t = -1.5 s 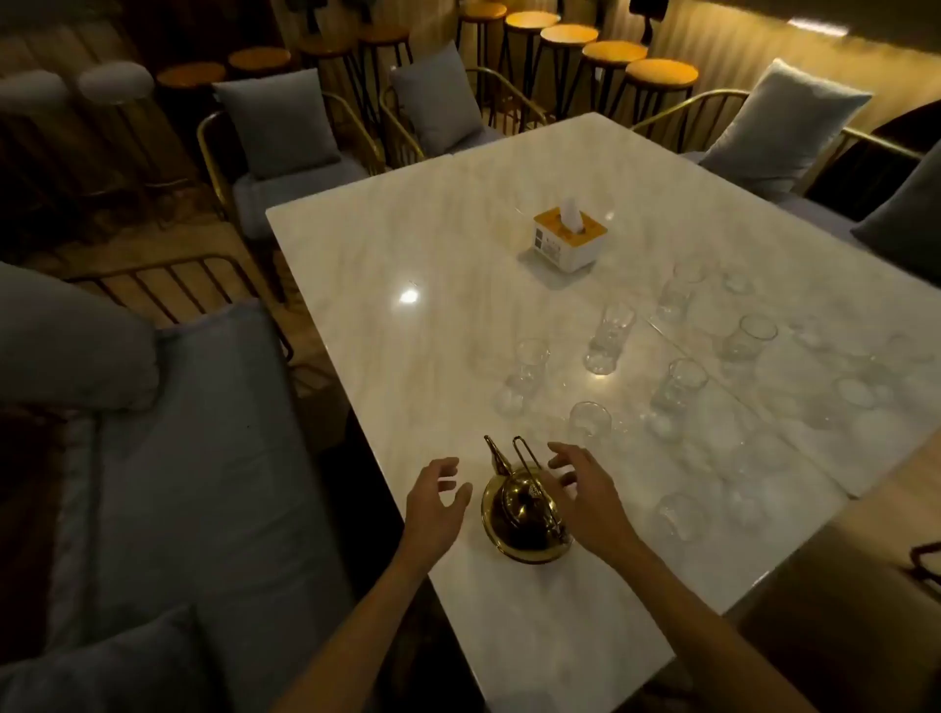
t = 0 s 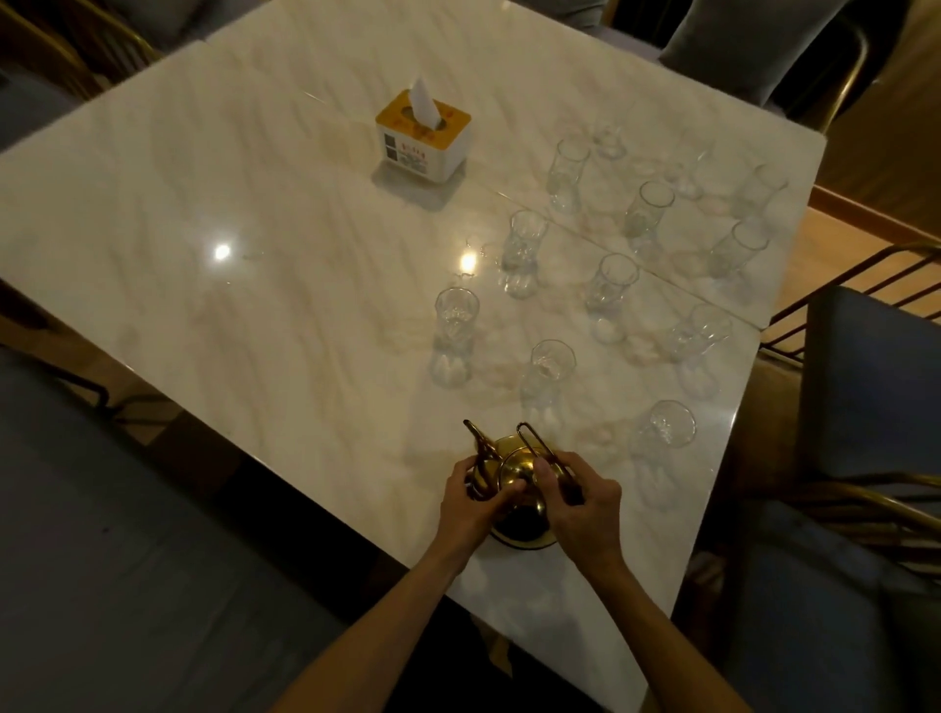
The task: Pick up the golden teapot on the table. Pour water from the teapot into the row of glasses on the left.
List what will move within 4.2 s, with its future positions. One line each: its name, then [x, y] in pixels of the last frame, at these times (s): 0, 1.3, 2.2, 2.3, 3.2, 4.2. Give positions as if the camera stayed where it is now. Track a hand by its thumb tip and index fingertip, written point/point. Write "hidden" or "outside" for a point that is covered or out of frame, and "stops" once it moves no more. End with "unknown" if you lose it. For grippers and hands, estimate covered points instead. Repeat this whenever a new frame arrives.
golden teapot: [520, 492] [780, 522] [810, 527] [810, 526] [827, 528] [833, 537]
left hand: [524, 482]/[490, 455] [791, 525]/[709, 464] [812, 519]/[744, 479] [813, 516]/[740, 479] [822, 508]/[741, 480] [813, 510]/[744, 488]
right hand: [541, 464]/[540, 447] [881, 506]/[854, 468] [864, 491]/[864, 463] [851, 487]/[858, 459] [856, 472]/[864, 449] [870, 475]/[858, 447]

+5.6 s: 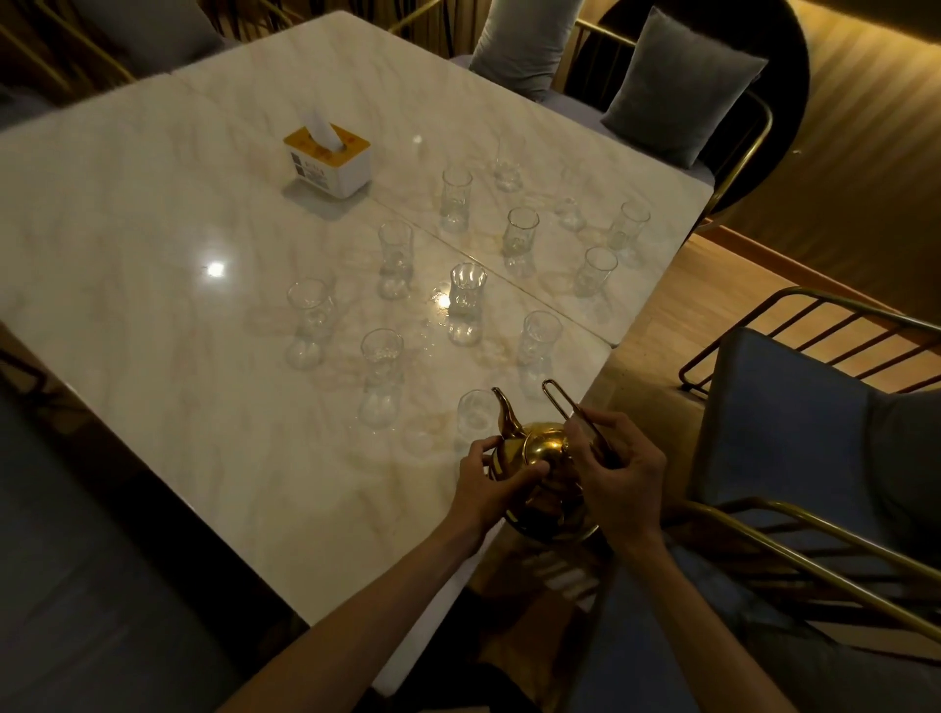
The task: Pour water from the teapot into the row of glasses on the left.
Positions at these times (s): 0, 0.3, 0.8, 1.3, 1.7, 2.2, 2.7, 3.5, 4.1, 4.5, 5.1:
golden teapot: [547, 478] [524, 452] [417, 399] [358, 400] [353, 400] [363, 408] [370, 413] [373, 420] [380, 424] [374, 421] [366, 411]
left hand: [548, 465]/[507, 437] [523, 441]/[483, 406] [418, 388]/[403, 358] [371, 392]/[371, 368] [368, 386]/[374, 381] [373, 388]/[378, 395] [379, 391]/[382, 399] [381, 388]/[391, 410] [385, 392]/[399, 411] [383, 389]/[403, 410] [374, 395]/[380, 388]
right hand: [579, 428]/[581, 406] [556, 402]/[565, 378] [439, 348]/[459, 324] [379, 352]/[401, 336] [368, 343]/[388, 328] [380, 341]/[382, 319] [381, 337]/[387, 317] [379, 332]/[383, 312] [382, 332]/[390, 315] [379, 332]/[382, 312] [385, 350]/[394, 328]

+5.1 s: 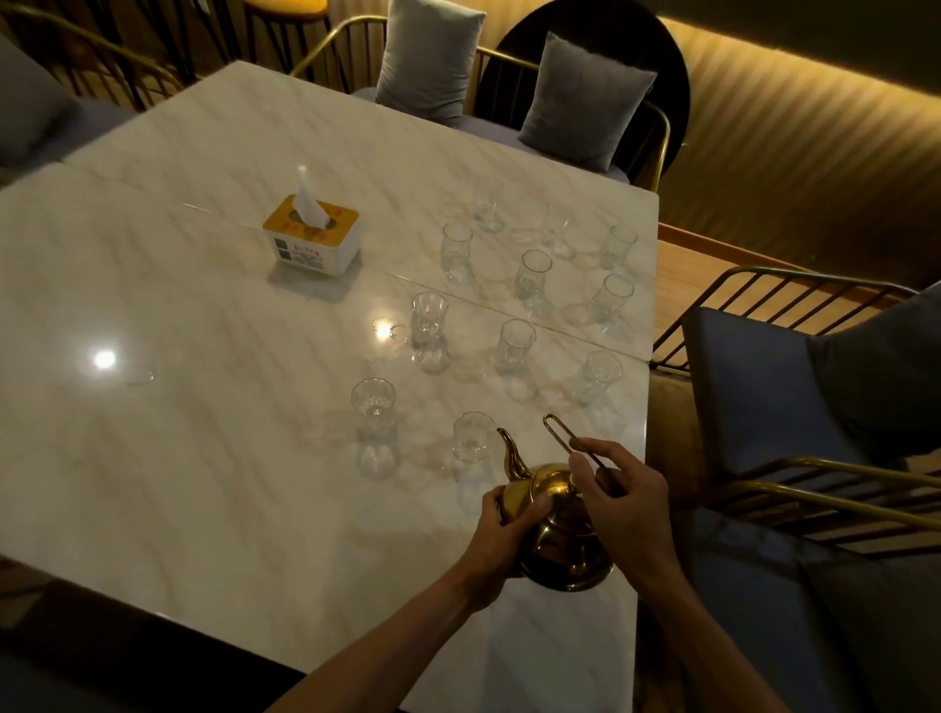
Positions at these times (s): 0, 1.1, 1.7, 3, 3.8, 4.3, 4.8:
golden teapot: [559, 525] [500, 439] [404, 444] [416, 475] [427, 474] stops
left hand: [549, 502]/[522, 486] [499, 428]/[459, 389] [415, 434]/[394, 408] [406, 446]/[401, 455] [412, 443]/[413, 459] [413, 441]/[421, 464] [414, 443]/[420, 464]
right hand: [575, 460]/[578, 436] [525, 381]/[529, 392] [412, 366]/[418, 330] [391, 377]/[387, 350] [388, 369]/[384, 349] stops

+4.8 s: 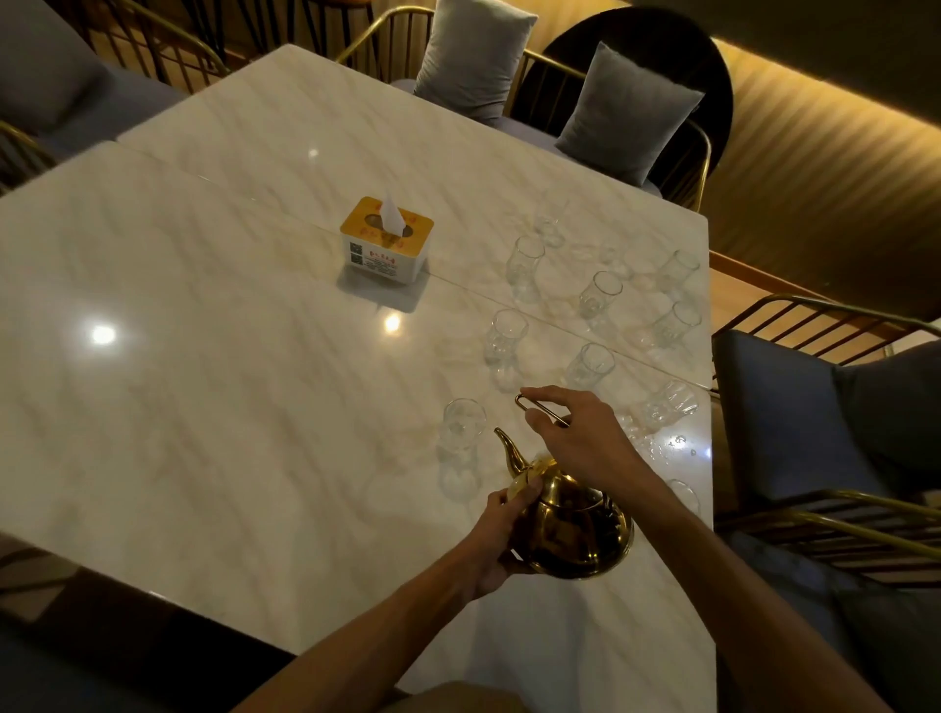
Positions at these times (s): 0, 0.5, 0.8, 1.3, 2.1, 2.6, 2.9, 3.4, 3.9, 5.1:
golden teapot: [569, 517] [557, 514] [542, 501] [556, 482] [811, 589] [853, 590] [855, 552] [907, 511] [863, 463] [821, 425]
left hand: [546, 482]/[530, 496] [540, 481]/[516, 484] [532, 474]/[504, 463] [551, 460]/[518, 436] [795, 560]/[726, 518] [845, 564]/[769, 522] [838, 521]/[768, 490] [886, 484]/[848, 474] [849, 438]/[779, 435] [792, 404]/[749, 425]
right hand: [530, 407]/[521, 385] [536, 414]/[527, 387] [543, 412]/[536, 380] [581, 405]/[582, 366] [858, 517]/[855, 476] [907, 517]/[906, 500] [914, 483]/[914, 473] [922, 444]/[921, 428] [887, 405]/[879, 388] [805, 367]/[791, 361]

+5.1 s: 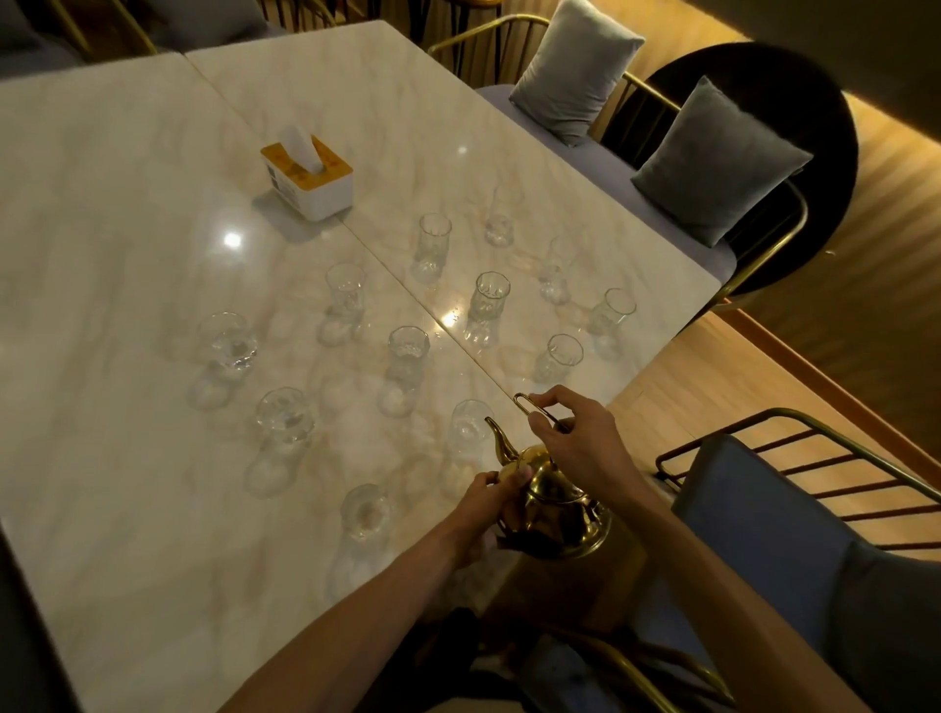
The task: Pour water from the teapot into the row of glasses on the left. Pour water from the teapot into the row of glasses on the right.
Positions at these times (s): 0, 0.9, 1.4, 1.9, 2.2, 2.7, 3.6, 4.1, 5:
golden teapot: [553, 503] [569, 511] [572, 512] [578, 517] [578, 514] [555, 487] [524, 351] [521, 327] [516, 323]
left hand: [534, 462]/[521, 482] [545, 474]/[545, 491] [544, 475]/[551, 494] [553, 479]/[557, 495] [555, 475]/[556, 490] [538, 455]/[503, 449] [510, 328]/[476, 332] [501, 314]/[468, 330] [486, 321]/[469, 349]
right hand: [533, 411]/[530, 400] [533, 411]/[530, 405] [533, 415]/[529, 407] [541, 417]/[537, 411] [552, 418]/[545, 404] [561, 405]/[555, 388] [523, 272]/[528, 267] [504, 266]/[503, 261] [470, 269]/[464, 266]

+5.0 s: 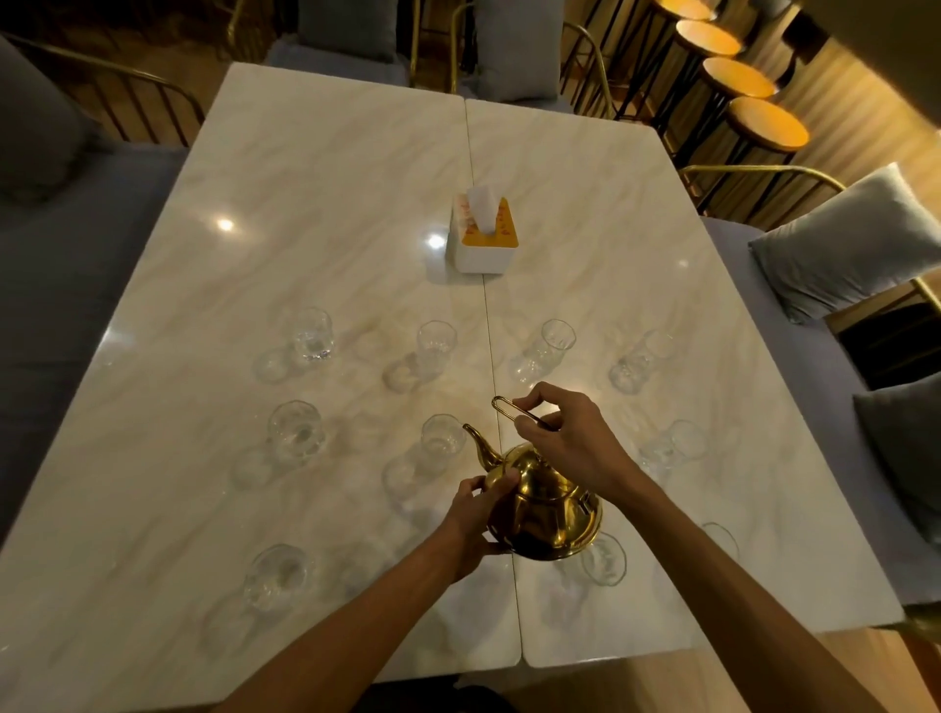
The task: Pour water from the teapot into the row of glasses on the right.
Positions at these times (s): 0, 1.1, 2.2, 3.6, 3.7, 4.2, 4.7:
golden teapot: [543, 501] [548, 504] [555, 509] [531, 436] [535, 414] [534, 354] [520, 360]
left hand: [518, 473]/[494, 483] [524, 474]/[525, 488] [524, 480]/[540, 490] [532, 415]/[490, 400] [536, 393]/[490, 379] [537, 337]/[490, 334] [513, 348]/[485, 351]
right hand: [517, 417]/[514, 410] [498, 422]/[498, 412] [498, 424]/[496, 414] [564, 368]/[562, 361] [571, 346]/[570, 339] [565, 289]/[565, 280] [529, 304]/[532, 294]

